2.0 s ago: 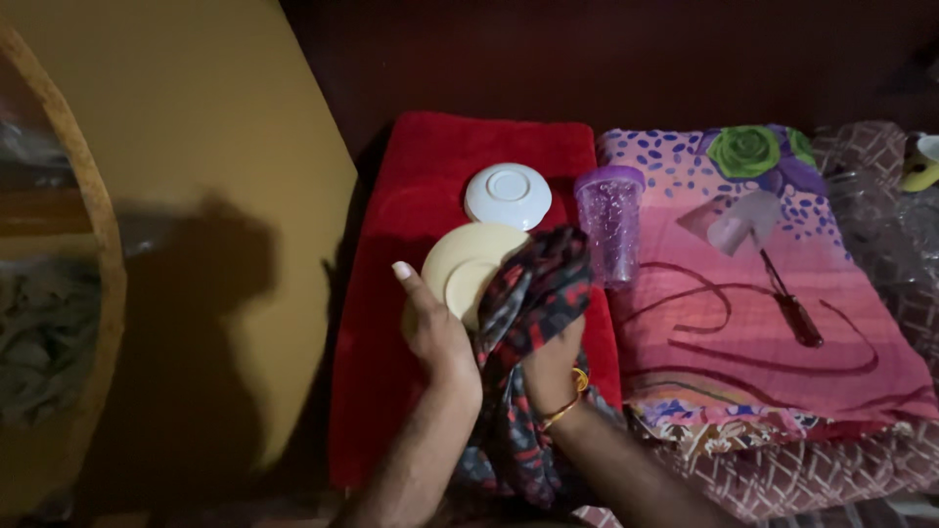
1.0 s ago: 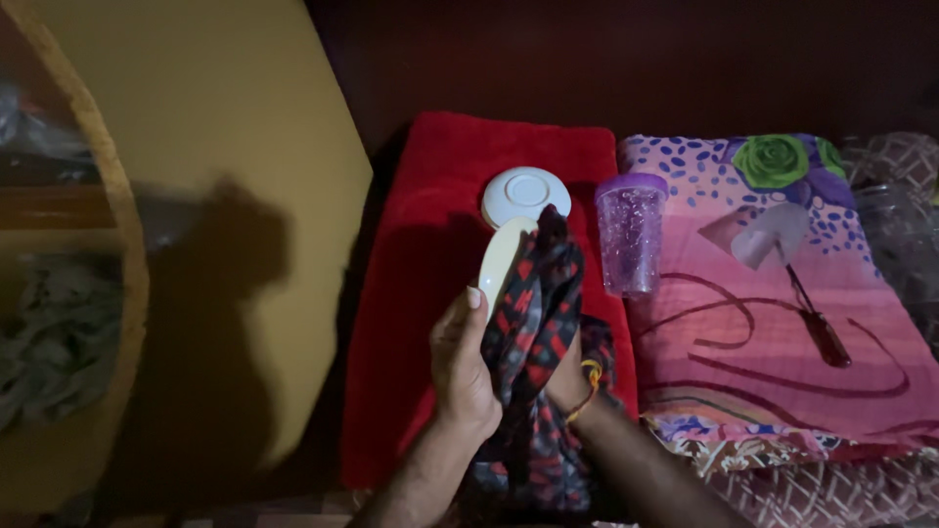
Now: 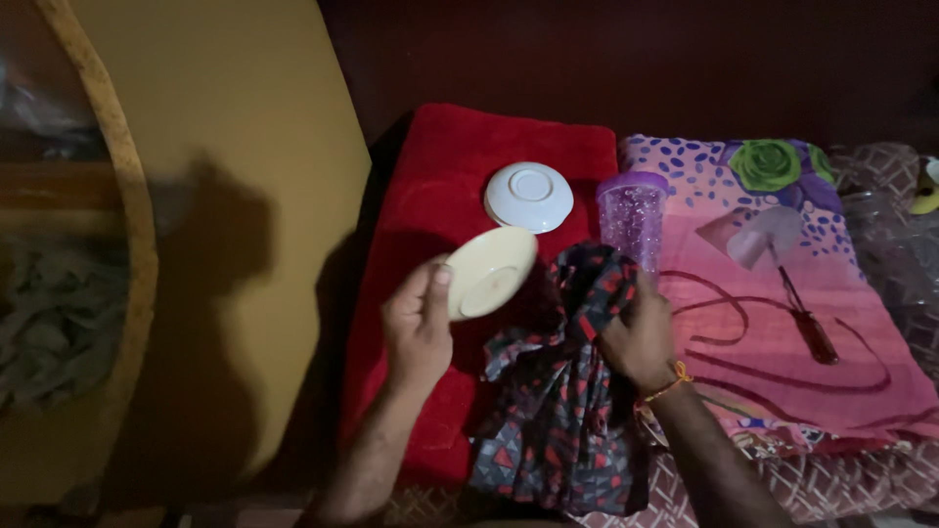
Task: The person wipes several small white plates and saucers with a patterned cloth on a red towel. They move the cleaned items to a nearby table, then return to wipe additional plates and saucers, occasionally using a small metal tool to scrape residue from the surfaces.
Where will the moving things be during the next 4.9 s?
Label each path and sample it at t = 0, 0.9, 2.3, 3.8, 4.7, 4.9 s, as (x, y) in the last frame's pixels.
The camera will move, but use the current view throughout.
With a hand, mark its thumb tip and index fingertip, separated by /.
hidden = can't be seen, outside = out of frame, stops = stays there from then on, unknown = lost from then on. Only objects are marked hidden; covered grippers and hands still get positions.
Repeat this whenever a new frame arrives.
cream saucer: (489, 273) (489, 314) (475, 303) (476, 352) (476, 358) (479, 337)
black, red and grey patterned cloth: (565, 381) (538, 404) (538, 383) (539, 382) (537, 385) (539, 390)
left hand: (442, 273)/(461, 265) (456, 289)/(437, 276) (436, 289)/(439, 288) (449, 307)/(447, 308) (450, 306)/(447, 309) (450, 307)/(445, 316)
right hand: (598, 299)/(604, 281) (580, 355)/(586, 320) (470, 372)/(458, 338) (475, 338)/(466, 309) (480, 325)/(468, 307) (508, 311)/(497, 293)

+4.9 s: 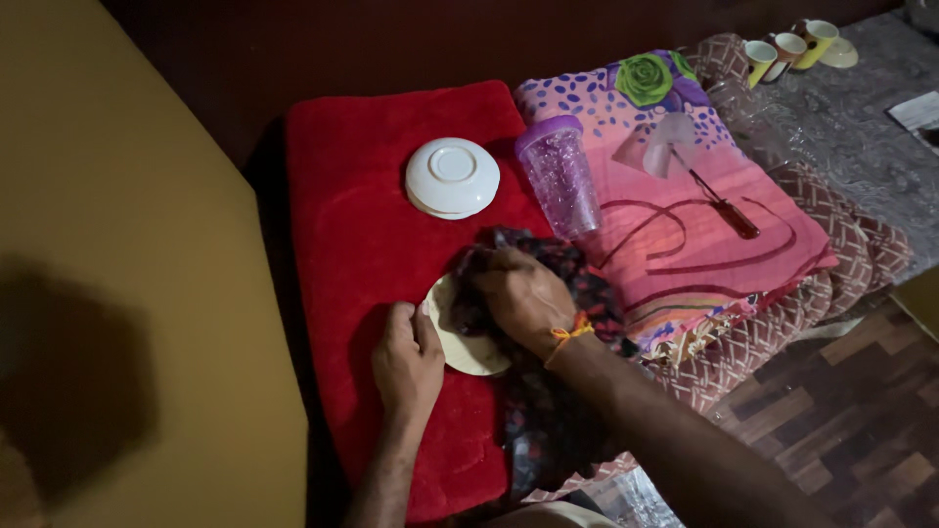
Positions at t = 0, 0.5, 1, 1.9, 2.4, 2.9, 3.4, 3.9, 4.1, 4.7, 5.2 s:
cream saucer: (467, 326) (473, 316) (481, 311) (467, 292) (467, 319) (434, 301) (471, 309) (421, 287) (418, 285) (413, 273) (650, 240)
black, red and grey patterned cloth: (550, 352) (563, 345) (570, 367) (545, 367) (549, 358) (537, 353) (552, 375) (559, 385) (540, 388) stops
left hand: (424, 308)/(422, 320) (425, 306)/(422, 314) (427, 304)/(426, 316) (427, 311)/(423, 320) (426, 309)/(424, 326) (426, 312)/(423, 326) (427, 307)/(419, 324) (369, 314)/(381, 326) (365, 316)/(378, 330) (346, 328)/(379, 322) (338, 338)/(379, 333)
right hand: (488, 289)/(469, 275) (499, 289)/(490, 280) (513, 348)/(496, 340) (471, 358)/(458, 345) (517, 313)/(507, 304) (473, 306)/(463, 295) (491, 401)/(477, 381) (501, 367)/(519, 359) (480, 344)/(471, 296) (479, 293)/(468, 283) (693, 277)/(681, 280)

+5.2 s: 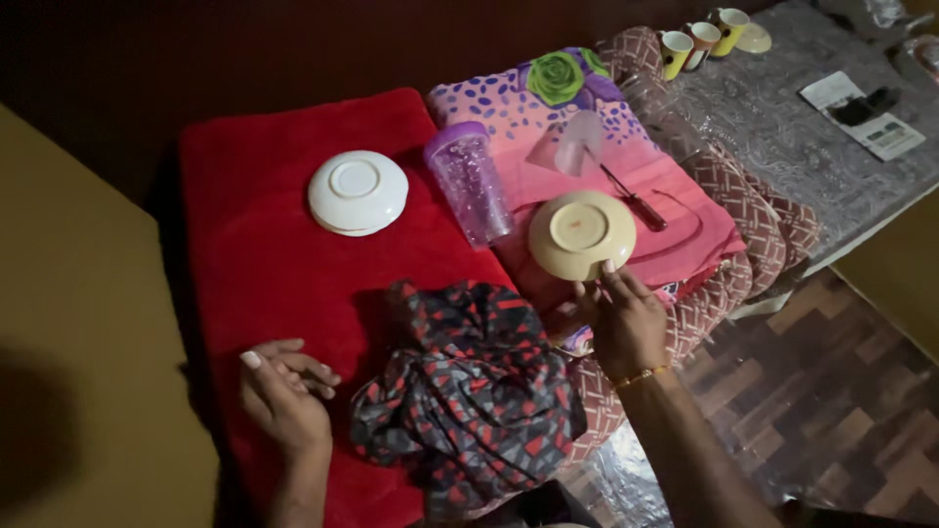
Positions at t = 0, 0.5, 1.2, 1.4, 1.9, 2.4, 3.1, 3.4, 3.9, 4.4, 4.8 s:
cream saucer: (581, 235) (583, 241) (560, 230) stops
cream saucer: (753, 38) (753, 38) (753, 38) (753, 38) (753, 38) (753, 38) (753, 38) (739, 81) (732, 92) (824, 55) (875, 70)
left hand: (243, 359)/(297, 348) (339, 311)/(333, 323) (821, 301)/(804, 294) (883, 287)/(860, 278) outside/(925, 193) (862, 127)/(847, 131) (768, 85)/(759, 95) (750, 91)/(741, 105) (756, 89)/(736, 108) (821, 57)/(795, 69) (900, 63)/(871, 69)
right hand: (614, 270)/(603, 274) (651, 283)/(637, 273) (818, 331)/(809, 301) (891, 310)/(874, 288) outside outside (816, 46)/(803, 49) (768, 53)/(759, 57) (755, 64)/(752, 75) (869, 17)/(862, 27) (929, 41)/(909, 42)

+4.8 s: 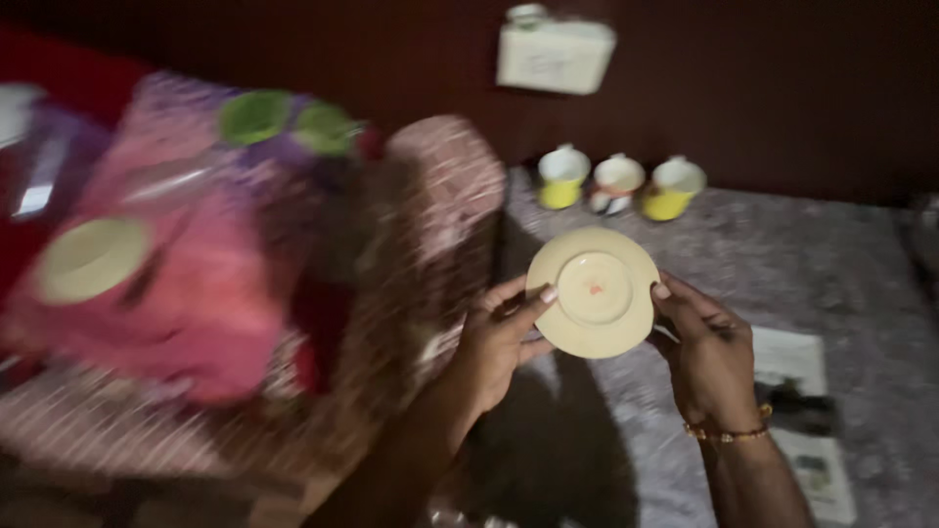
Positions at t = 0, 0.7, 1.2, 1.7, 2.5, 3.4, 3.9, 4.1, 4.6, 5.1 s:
cream saucer: (593, 292) (29, 351) (15, 244) (50, 239) (27, 234) stops
white saucer: (12, 111) (12, 111) (12, 111) (12, 111) (29, 123) (13, 121) outside outside outside outside
left hand: (550, 296)/(553, 285) outside outside (16, 247)/(38, 237) outside outside outside outside outside outside
right hand: (664, 292)/(654, 277) (117, 333)/(115, 299) (24, 239)/(44, 221) (54, 236)/(87, 214) outside outside outside outside outside outside

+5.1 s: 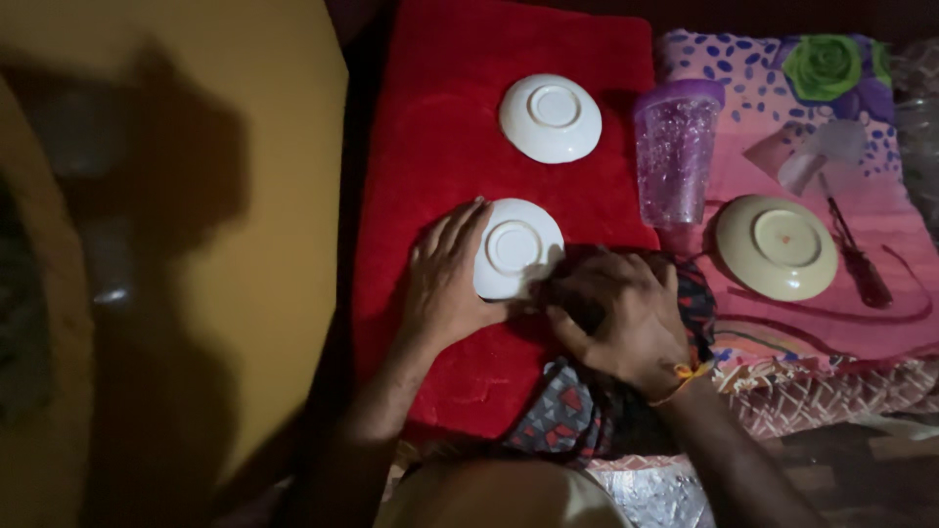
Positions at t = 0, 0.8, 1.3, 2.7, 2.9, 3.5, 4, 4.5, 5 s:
black, red and grey patterned cloth: (609, 359) (669, 333) stops
white saucer: (514, 249) (519, 245) (519, 256) (524, 271) stops
red-handled screwdriver: (855, 255) (842, 240) (807, 281) (570, 303) (571, 303) (567, 301) stops
left hand: (522, 305)/(486, 203) (486, 238)/(473, 202) (493, 219)/(469, 220) (512, 231)/(506, 255) (513, 234)/(505, 260) (515, 234)/(505, 259) (512, 234)/(505, 249) (511, 233)/(504, 255) (508, 233)/(501, 257)
right hand: (556, 310)/(556, 282) (848, 249)/(854, 250) (783, 304)/(797, 272) (583, 331)/(579, 299) (581, 332)/(578, 303) (579, 334)/(575, 305) (575, 335)/(571, 303) stops

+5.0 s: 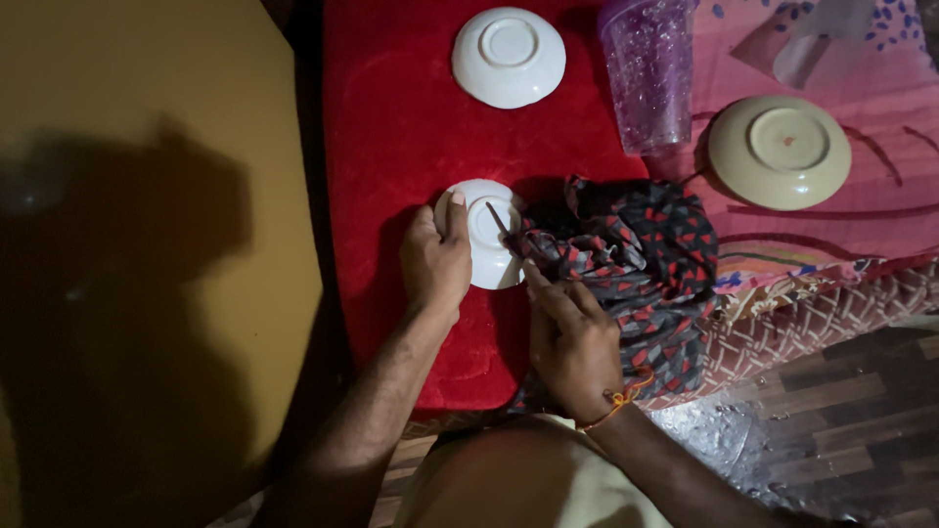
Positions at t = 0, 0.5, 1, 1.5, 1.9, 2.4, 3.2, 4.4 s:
white saucer: (486, 232) (490, 234) (489, 231) (490, 232) (492, 234) (489, 235) (493, 231) (502, 254)
red-handled screwdriver: (525, 263) (529, 259) (543, 256) (537, 258) (530, 260) (525, 263) (538, 263) (567, 268)
left hand: (459, 196)/(461, 222) (463, 198)/(464, 220) (464, 196)/(466, 217) (470, 201)/(463, 228) (468, 205)/(467, 232) (465, 203)/(465, 221) (464, 204)/(468, 214) (482, 206)/(475, 235)
right hand: (542, 297)/(530, 263) (546, 298)/(534, 261) (562, 296)/(553, 258) (554, 294)/(546, 259) (549, 298)/(537, 261) (542, 301)/(532, 265) (558, 304)/(550, 268) (593, 300)/(574, 267)

